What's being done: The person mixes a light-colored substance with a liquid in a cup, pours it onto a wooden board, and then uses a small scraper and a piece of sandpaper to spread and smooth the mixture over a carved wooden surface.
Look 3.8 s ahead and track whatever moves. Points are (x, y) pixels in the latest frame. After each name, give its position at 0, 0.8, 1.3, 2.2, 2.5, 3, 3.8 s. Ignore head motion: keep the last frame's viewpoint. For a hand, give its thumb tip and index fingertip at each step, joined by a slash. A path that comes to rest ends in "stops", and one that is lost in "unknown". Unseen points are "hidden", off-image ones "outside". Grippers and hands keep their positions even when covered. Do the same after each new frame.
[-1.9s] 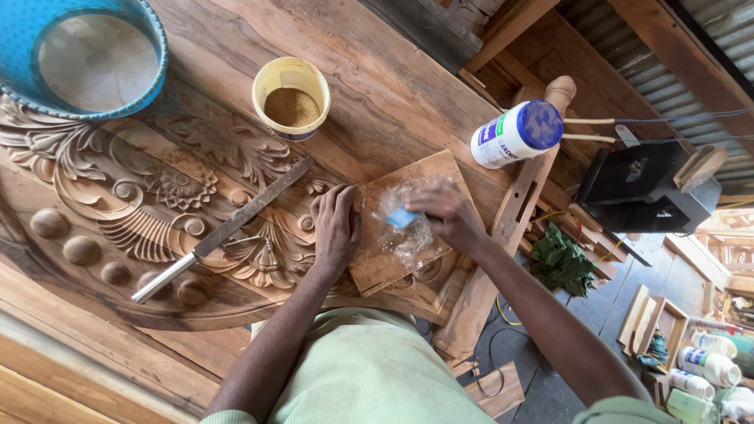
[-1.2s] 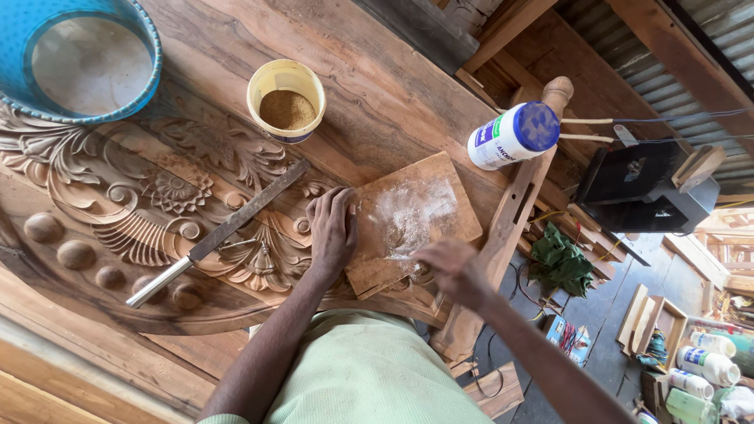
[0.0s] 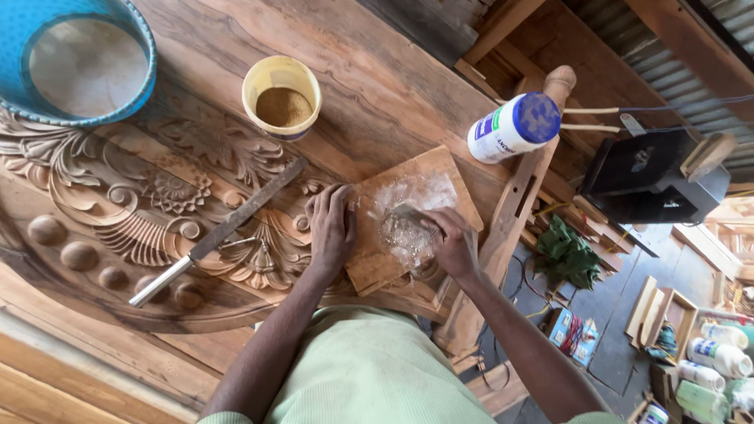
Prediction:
small flat metal scraper: (413, 219) (459, 205) (421, 215) (402, 243) (415, 248) (406, 267) (420, 278)
right hand: (431, 228)/(424, 215) (459, 219)/(462, 206) (414, 230)/(421, 215) (422, 254)/(411, 240) (428, 269)/(412, 250) (417, 300)/(401, 271) (418, 300)/(417, 263)

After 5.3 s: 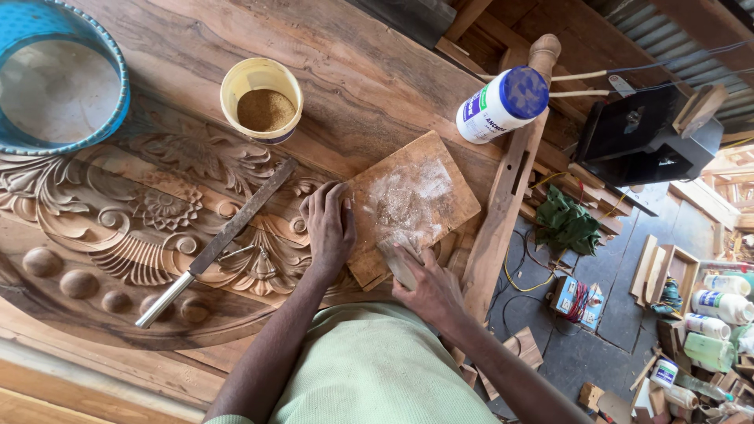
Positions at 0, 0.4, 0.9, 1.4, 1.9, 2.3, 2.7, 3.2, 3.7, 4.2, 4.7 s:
small flat metal scraper: (401, 264) (391, 259) (422, 248) (424, 236) (420, 235) (402, 227) (454, 236) (437, 241) (423, 241) (427, 233) (415, 191)
yellow plastic cup with blue label: (262, 100) (262, 100) (262, 100) (262, 100) (262, 100) (262, 100) (262, 100) (262, 100) (262, 100) (262, 100) (315, 129)
left hand: (347, 201)/(342, 183) (346, 200)/(343, 183) (347, 202)/(343, 184) (346, 201)/(342, 183) (345, 201)/(341, 182) (346, 200)/(342, 181) (350, 202)/(344, 182) (398, 219)/(381, 177) (417, 232)/(407, 189) (291, 160)/(262, 148) (299, 157)/(270, 131)
right hand: (398, 287)/(399, 245) (392, 288)/(389, 246) (420, 275)/(421, 235) (421, 263)/(416, 227) (418, 261)/(412, 225) (405, 257)/(396, 219) (455, 262)/(448, 229) (435, 265)/(425, 238) (417, 256)/(415, 228) (423, 251)/(426, 228) (416, 218)/(418, 185)

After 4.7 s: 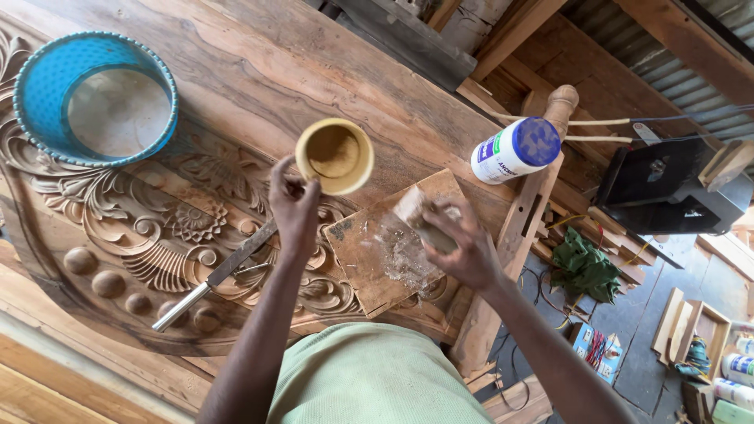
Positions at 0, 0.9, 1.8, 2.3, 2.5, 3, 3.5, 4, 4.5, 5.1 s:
small flat metal scraper: (424, 219) (430, 210) (419, 238) (405, 269) (416, 250) (446, 267) (418, 262) (414, 244) (351, 182) (400, 216)
yellow plastic cup with blue label: (335, 157) (353, 186) (346, 268) (317, 212) (332, 188) (336, 175) stops
left hand: (318, 181)/(294, 157) (330, 210)/(320, 185) (321, 278)/(310, 251) (297, 230)/(278, 208) (313, 205)/(293, 183) (370, 242)/(363, 224) (408, 233)/(412, 208) (398, 224)/(405, 200) (287, 150)/(313, 146) (347, 169)/(338, 148)
right hand: (424, 245)/(427, 214) (433, 239)/(433, 210) (427, 248)/(425, 237) (419, 268)/(414, 263) (433, 250)/(432, 242) (444, 274)/(455, 270) (413, 268)/(418, 263) (407, 262)/(403, 259) (358, 180)/(358, 181) (402, 211)/(409, 205)

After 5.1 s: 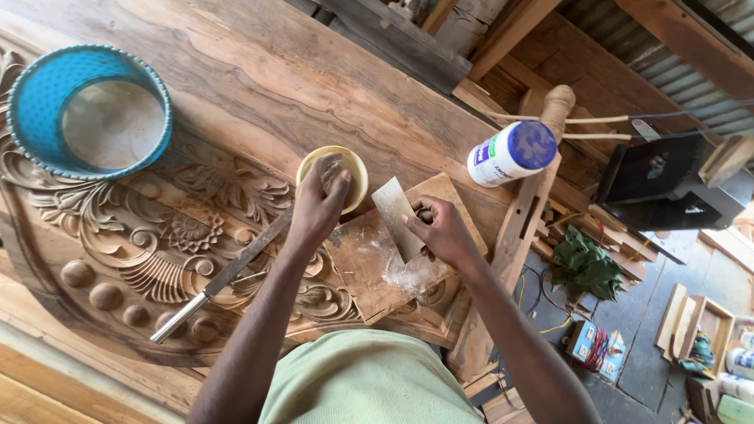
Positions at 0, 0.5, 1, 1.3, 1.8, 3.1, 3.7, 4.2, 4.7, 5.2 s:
small flat metal scraper: (398, 219) (467, 225) (416, 263) (478, 231) (457, 215) hidden hidden hidden hidden (488, 280)
yellow plastic cup with blue label: (332, 180) (332, 181) (378, 207) (376, 208) (418, 253) (470, 241) (466, 246) (438, 262) (419, 276) (403, 268)
left hand: (344, 174)/(334, 153) (307, 180)/(296, 165) (356, 211)/(343, 200) (350, 218)/(340, 191) (390, 246)/(388, 209) (331, 233)/(322, 208) (352, 250)/(341, 219) (374, 277)/(374, 226) (414, 313)/(404, 233) (395, 304)/(383, 235)
right hand: (400, 214)/(407, 207) (477, 239)/(475, 221) (434, 263)/(420, 259) (471, 244)/(490, 227) (393, 288)/(451, 219) (433, 262)/(489, 229) (416, 275)/(471, 235) (402, 282)/(454, 234) (401, 307)/(436, 244) (490, 287)/(511, 276)

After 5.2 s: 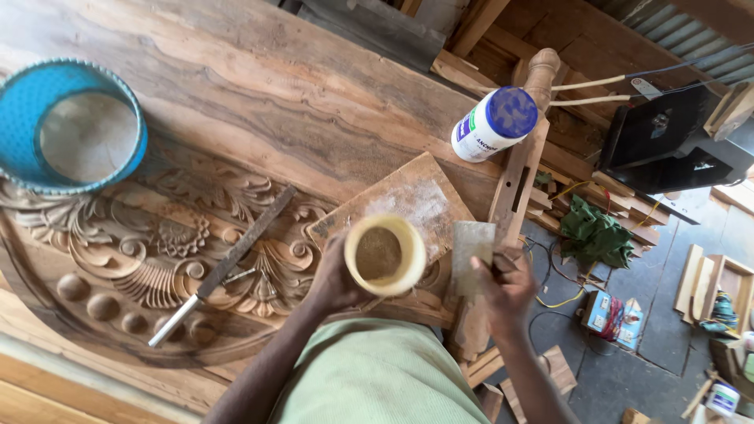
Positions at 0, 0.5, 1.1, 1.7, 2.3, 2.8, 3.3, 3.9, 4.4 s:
small flat metal scraper: (472, 257) (492, 232) (494, 234) (490, 235) (488, 240) (495, 241) (491, 244) (484, 240) (476, 243)
yellow plastic cup with blue label: (384, 254) (368, 253) (362, 247) (378, 264) (357, 234) (364, 225) (370, 225) (365, 218) (363, 218)
left hand: (382, 292)/(361, 225) (378, 279)/(342, 229) (378, 268)/(322, 225) (372, 278)/(358, 233) (343, 254)/(347, 210) (329, 242)/(375, 212) (328, 237)/(382, 214) (331, 228)/(378, 208) (328, 231)/(373, 204)
right hand: (474, 263)/(494, 250) (491, 246)/(491, 225) (485, 259)/(479, 238) (483, 266)/(471, 252) (484, 269)/(470, 258) (484, 270)/(471, 259) (479, 270)/(468, 258) (472, 270)/(461, 261) (467, 268)/(455, 258)

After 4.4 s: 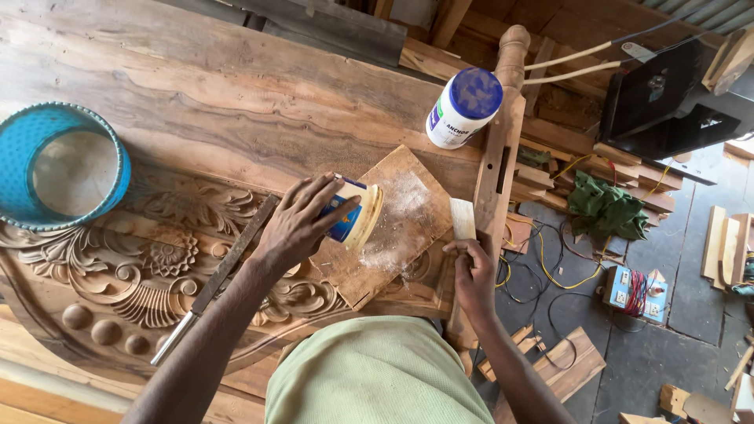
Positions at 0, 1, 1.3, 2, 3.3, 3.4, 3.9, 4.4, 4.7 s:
small flat metal scraper: (464, 226) (385, 184) (356, 197) (344, 236) (426, 200) stops
yellow plastic cup with blue label: (351, 214) (311, 229) (296, 246) (213, 258) hidden hidden hidden hidden hidden
white glue jar with blue lid: (464, 108) (464, 108) (464, 108) (464, 108) (464, 108) (464, 108) (464, 108) (464, 108) (483, 106)
left hand: (319, 231)/(358, 199) (326, 256)/(279, 212) (328, 271)/(275, 235) (267, 267)/(200, 277) (152, 308)/(87, 312) (212, 294)/(157, 275) (358, 305)/(329, 237) (317, 302)/(299, 237) (367, 272)/(335, 220)
right hand: (464, 253)/(450, 244) (412, 189)/(405, 173) (384, 191)/(371, 187) (378, 223)/(363, 217) (446, 147)/(450, 128) (421, 187)/(432, 140) (390, 231)/(320, 217) (417, 217)/(454, 163) (467, 113)/(493, 60)

